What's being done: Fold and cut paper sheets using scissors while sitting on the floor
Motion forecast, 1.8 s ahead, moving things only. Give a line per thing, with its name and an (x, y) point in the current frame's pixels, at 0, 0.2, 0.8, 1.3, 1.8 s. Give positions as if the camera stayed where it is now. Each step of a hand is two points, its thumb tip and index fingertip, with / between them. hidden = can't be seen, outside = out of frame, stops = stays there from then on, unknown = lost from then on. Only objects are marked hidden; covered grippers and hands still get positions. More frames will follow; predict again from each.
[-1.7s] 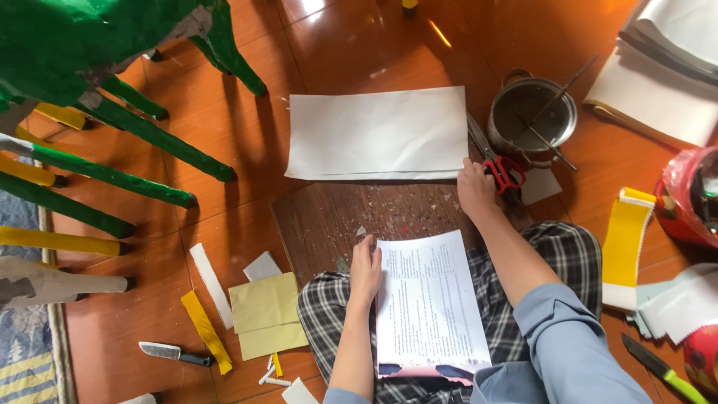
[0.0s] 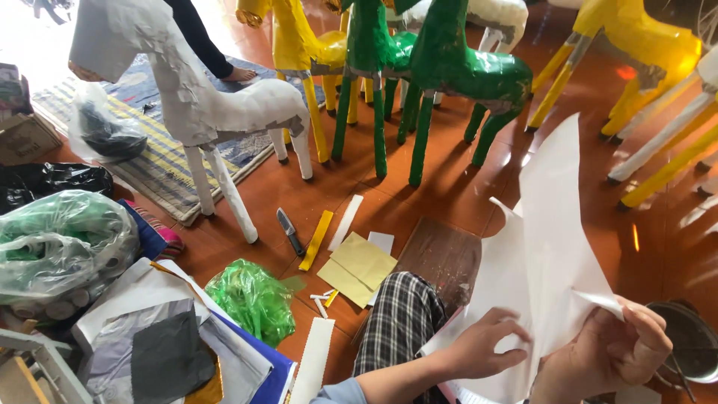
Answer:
large white paper sheet: (536, 275) (532, 276) (529, 283) (553, 287) (487, 281)
left hand: (522, 354)/(525, 343) (513, 353)/(515, 344) (351, 242)/(355, 233) (469, 338)/(476, 320) (401, 277)/(405, 279)

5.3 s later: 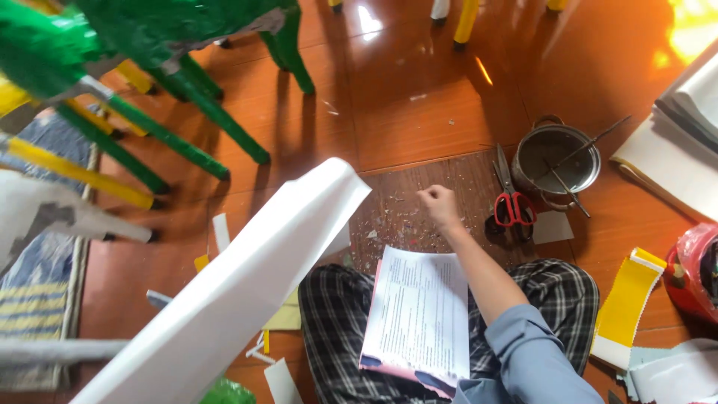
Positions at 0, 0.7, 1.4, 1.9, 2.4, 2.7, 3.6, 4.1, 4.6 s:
large white paper sheet: hidden (215, 361) (230, 328) (240, 306) (263, 321) (268, 309) (353, 226) (374, 149) (392, 194)
right hand: (413, 195)/(416, 196) (418, 222)/(420, 230) (403, 205)/(396, 187) (382, 268)/(386, 264) (395, 270)/(392, 255) (450, 197)/(440, 190) (506, 150)/(502, 142) (566, 116)/(567, 122) (476, 237)/(490, 233)

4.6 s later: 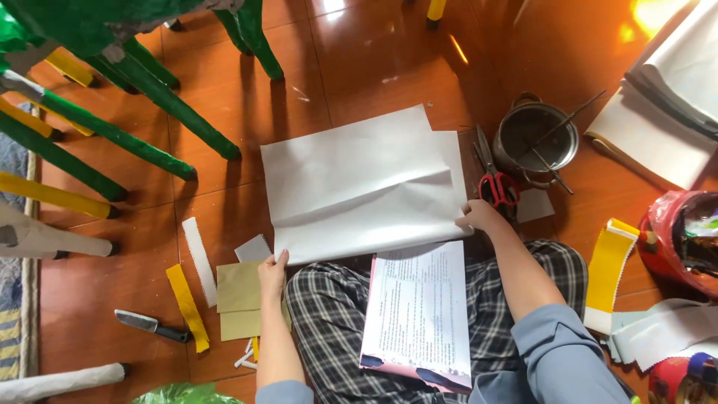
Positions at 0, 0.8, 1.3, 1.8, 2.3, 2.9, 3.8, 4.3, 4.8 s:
large white paper sheet: (365, 185) (365, 186) (363, 198) (352, 289) (361, 380) outside (376, 398) outside outside
left hand: (286, 253)/(285, 256) (286, 254)/(285, 258) (283, 265)/(270, 270) (330, 280)/(324, 242) (362, 363)/(348, 353) (354, 397)/(343, 393) (324, 373)/(325, 364) (272, 374)/(263, 358) (280, 365)/(277, 375)
right hand: (450, 222)/(462, 217) (451, 206)/(464, 205) (424, 151)/(422, 147) (404, 258)/(390, 262) (363, 363)/(365, 356) outside (381, 349)/(381, 358) (569, 335)/(579, 336) (681, 359)/(693, 343)

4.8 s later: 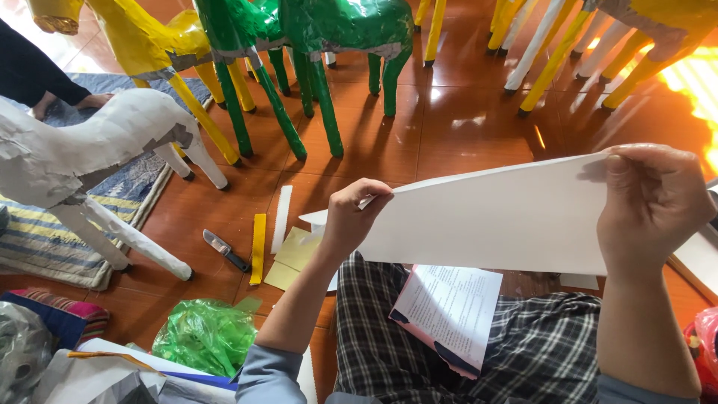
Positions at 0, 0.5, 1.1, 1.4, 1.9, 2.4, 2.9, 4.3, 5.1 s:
large white paper sheet: (488, 219) (498, 215) (531, 212) (524, 182) (538, 154) (447, 157) (422, 225) stops
left hand: (390, 195)/(389, 196) (395, 212)/(402, 190) (392, 219)/(394, 227) (383, 187)/(400, 184) (438, 174)/(447, 165) (395, 190)/(391, 196) (382, 226)/(378, 232) (367, 235)/(360, 240) (365, 222)/(355, 228)
right hand: (616, 152)/(625, 155) (641, 145)/(648, 147) (693, 106)/(670, 139) (687, 80)/(689, 76) (664, 92)/(668, 100) (403, 177)/(402, 148) (395, 221)/(397, 206) (471, 214)/(475, 212) (477, 210)/(479, 213)

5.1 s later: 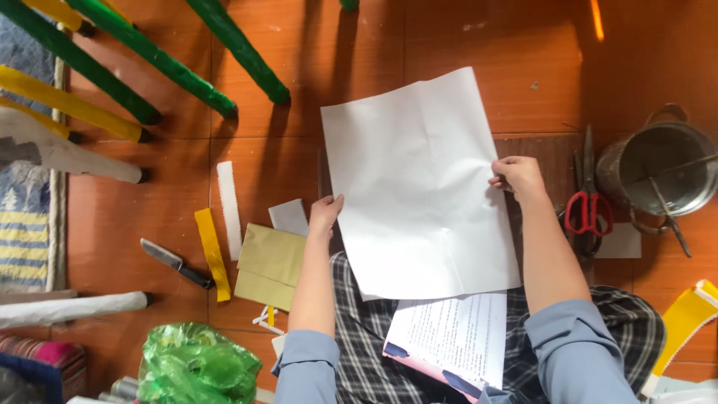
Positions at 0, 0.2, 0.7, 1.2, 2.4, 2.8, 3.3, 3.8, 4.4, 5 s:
large white paper sheet: (417, 189) (418, 194) (413, 194) (452, 66) (438, 171) (436, 172) (430, 172) (426, 173) (426, 168) (426, 167)
left hand: (343, 196)/(333, 199) (342, 202)/(340, 205) (332, 170)/(325, 173) (352, 162)/(352, 166) (366, 204)/(360, 207) (366, 207)/(360, 208) (361, 207)/(348, 208) (471, 224)/(481, 205) stops
right hand: (492, 163)/(494, 165) (493, 165)/(494, 166) (498, 142)/(497, 149) (593, 124)/(584, 136) (518, 205)/(522, 182) (515, 209)/(513, 188) (512, 200)/(511, 178) (508, 203)/(506, 175) (506, 167)/(504, 141) (510, 167)/(507, 144)

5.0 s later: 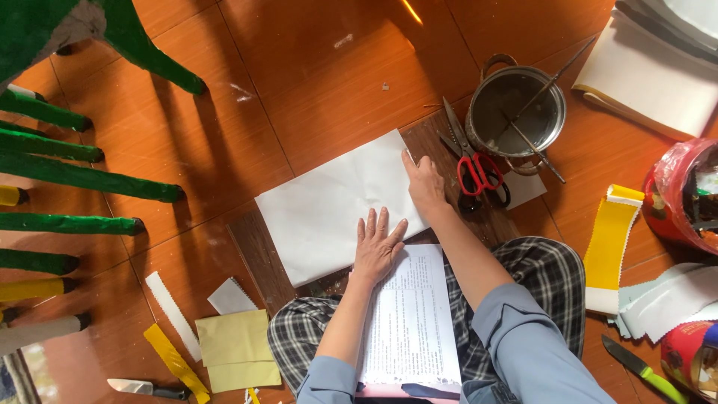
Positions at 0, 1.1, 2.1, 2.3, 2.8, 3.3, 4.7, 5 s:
large white paper sheet: (339, 208) (344, 200) (347, 204) (344, 207) (336, 205) (315, 294) outside outside
left hand: (405, 243)/(406, 222) (401, 238)/(394, 211) (318, 241)/(289, 241) (324, 244)/(286, 245) (349, 269)/(318, 238) (306, 344)/(289, 337) outside outside
right hand: (416, 172)/(403, 153) (434, 214)/(434, 209) (394, 225)/(398, 222) (411, 207)/(416, 201) (404, 188)/(407, 192) (431, 367)/(409, 246) (320, 371)/(315, 360) (323, 360)/(325, 363)

